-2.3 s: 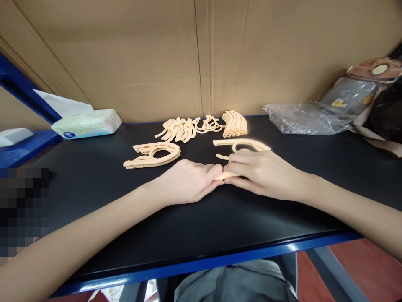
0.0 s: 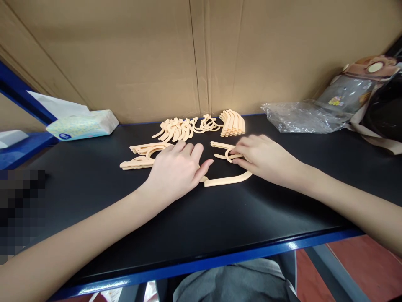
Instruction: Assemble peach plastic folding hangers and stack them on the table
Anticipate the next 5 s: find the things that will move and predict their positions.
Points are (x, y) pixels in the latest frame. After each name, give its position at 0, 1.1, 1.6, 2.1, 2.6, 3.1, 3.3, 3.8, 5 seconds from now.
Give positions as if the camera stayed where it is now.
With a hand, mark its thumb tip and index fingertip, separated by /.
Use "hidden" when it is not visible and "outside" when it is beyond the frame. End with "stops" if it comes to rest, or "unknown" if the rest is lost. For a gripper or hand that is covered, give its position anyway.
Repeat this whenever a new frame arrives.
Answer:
peach plastic folding hanger: (236, 164) (235, 162) (234, 162) (228, 159) (225, 162) (220, 163) (216, 166) (210, 167) (203, 163)
curved peach plastic hanger clip: (223, 157) (223, 157) (223, 157) (223, 157) (223, 157) (223, 157) hidden hidden (244, 162)
curved peach plastic hanger clip: (203, 179) (231, 173) (218, 174) (213, 161) (213, 158) stops
left hand: (212, 162)/(197, 160) (222, 187)/(218, 182) (221, 181)/(220, 172) (215, 168)/(204, 157) (214, 169)/(203, 158) (211, 163)/(206, 158) (212, 163)/(206, 155) (207, 163)/(207, 150) (201, 157)/(205, 157)
right hand: (234, 158)/(235, 158) (239, 151)/(236, 152) (238, 152)/(237, 154) (235, 154)/(233, 156) (230, 161)/(228, 163) (227, 165)/(223, 162) (224, 171)/(217, 165) (225, 187)/(210, 169) (233, 156)/(225, 155)

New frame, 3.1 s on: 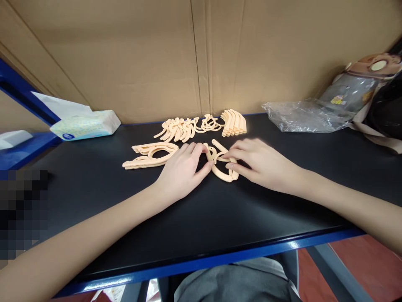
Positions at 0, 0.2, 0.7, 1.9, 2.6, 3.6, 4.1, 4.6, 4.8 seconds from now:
peach plastic folding hanger: (222, 163) (217, 165) (211, 166) (204, 163) (205, 164) (208, 162) (209, 159) stops
curved peach plastic hanger clip: (225, 159) hidden hidden (245, 161) (246, 162) (236, 154) (234, 142) (230, 152) (230, 152)
left hand: (212, 162)/(207, 157) (213, 162)/(207, 154) (208, 163)/(209, 149) (203, 156)/(206, 156) (205, 156)/(210, 150) (216, 172)/(213, 174) (218, 168)/(210, 174) (218, 166)/(216, 163) (218, 167)/(218, 165)
right hand: (228, 165)/(224, 162) (225, 170)/(218, 164) (226, 186)/(211, 169) (235, 155)/(227, 154) (234, 155)/(230, 154) (234, 154)/(237, 159) (235, 144)/(239, 148) (232, 153)/(231, 161) (230, 152)/(226, 157)

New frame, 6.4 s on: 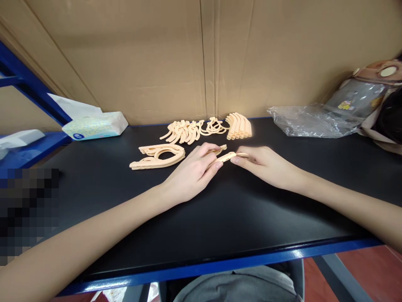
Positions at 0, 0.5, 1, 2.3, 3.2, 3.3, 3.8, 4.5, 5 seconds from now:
peach plastic folding hanger: (214, 157) (213, 155) (214, 158) (216, 161) (217, 162) stops
curved peach plastic hanger clip: (242, 154) (242, 153) (242, 157) (241, 161) (244, 163) (245, 165) stops
left hand: (221, 163)/(221, 168) (221, 164)/(216, 173) (222, 166)/(224, 168) (223, 167)/(229, 161) (224, 169)/(229, 160) (224, 169)/(229, 160) (224, 171)/(228, 157) (224, 174)/(226, 169) (224, 176)/(225, 170)
right hand: (231, 160)/(248, 167) (232, 160)/(246, 166) (232, 163)/(238, 170) (234, 164)/(243, 168) (236, 167)/(243, 169) (236, 167)/(244, 169) (237, 167)/(246, 171) (234, 170)/(242, 174) (234, 172)/(243, 177)

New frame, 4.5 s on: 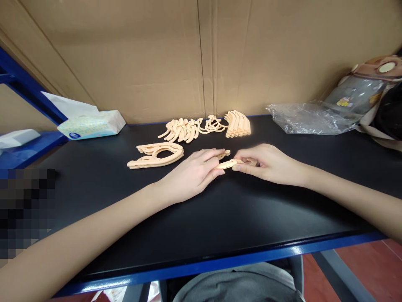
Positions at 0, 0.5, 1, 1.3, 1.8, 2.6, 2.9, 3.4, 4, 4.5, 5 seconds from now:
peach plastic folding hanger: (215, 162) (216, 164) (215, 164) (215, 164) (216, 165) (215, 163) (215, 163) (214, 163) (210, 162) (211, 164) (208, 166)
curved peach plastic hanger clip: (246, 162) (246, 164) (246, 166) (246, 166) (247, 169) (247, 167) (247, 168) (247, 170) (247, 169) (233, 161) (231, 167)
left hand: (223, 172)/(225, 167) (223, 174)/(224, 168) (223, 173)/(226, 166) (224, 173)/(225, 167) (224, 172)/(224, 172) (224, 171)/(223, 172) (223, 171)/(223, 170) (224, 176)/(216, 179) (214, 164)/(219, 156) (215, 166)/(217, 154) (213, 163)/(214, 151)
right hand: (233, 167)/(241, 172) (233, 170)/(242, 175) (235, 169)/(250, 173) (236, 168)/(251, 173) (234, 176)/(249, 173) (234, 174)/(251, 172) (234, 174)/(253, 173) (233, 178)/(240, 170) (242, 174)/(241, 174) (240, 171)/(235, 173) (233, 190)/(229, 174)

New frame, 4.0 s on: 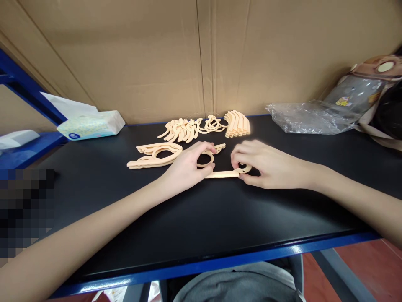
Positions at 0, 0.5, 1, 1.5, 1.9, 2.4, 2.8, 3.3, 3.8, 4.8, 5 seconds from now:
peach plastic folding hanger: (209, 162) (210, 164) (208, 166) (208, 169) (209, 169) (212, 168) (211, 166) (211, 165) (222, 170) (237, 175) (229, 159)
curved peach plastic hanger clip: (246, 169) (232, 161) (230, 166) (218, 182) (220, 182) (229, 179) (229, 176) (229, 172) (229, 168) hidden hidden
left hand: (213, 164)/(218, 156) (215, 165)/(216, 154) (213, 163)/(214, 151) (213, 163)/(215, 150) (215, 164)/(216, 150) (218, 169)/(220, 154) (219, 168)/(220, 155) (208, 157)/(218, 155) (207, 164)/(219, 161) (227, 191)/(230, 158) (222, 175)/(224, 148)
right hand: (242, 174)/(241, 174) (239, 170)/(235, 173) (233, 190)/(229, 174) (236, 196)/(222, 194) (235, 197)/(222, 189) (238, 187)/(223, 186) (235, 176)/(224, 176) (238, 168)/(224, 169) (241, 158)/(230, 158) (234, 155)/(232, 153) (233, 151)/(237, 155)

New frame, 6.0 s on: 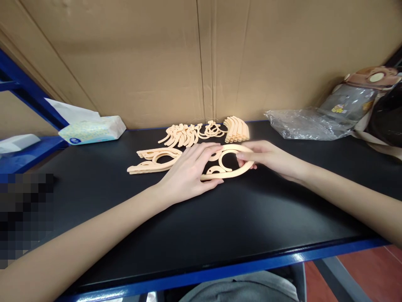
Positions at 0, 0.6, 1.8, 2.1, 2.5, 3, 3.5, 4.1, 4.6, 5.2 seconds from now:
peach plastic folding hanger: (227, 162) (227, 159) (224, 165) (223, 168) (223, 170) (159, 140) (158, 152) (159, 154) stops
left hand: (220, 179)/(225, 150) (217, 175)/(217, 166) (223, 181)/(223, 157) (227, 187)/(227, 157) (228, 189)/(227, 157) (171, 149)/(166, 126) (161, 162)/(161, 134) (163, 165)/(164, 139) stops
right hand: (234, 156)/(242, 165) (236, 151)/(239, 160) (235, 161)/(237, 165) (231, 166)/(237, 169) (234, 150)/(232, 165) (232, 160)/(233, 167) (232, 164)/(231, 170) stops

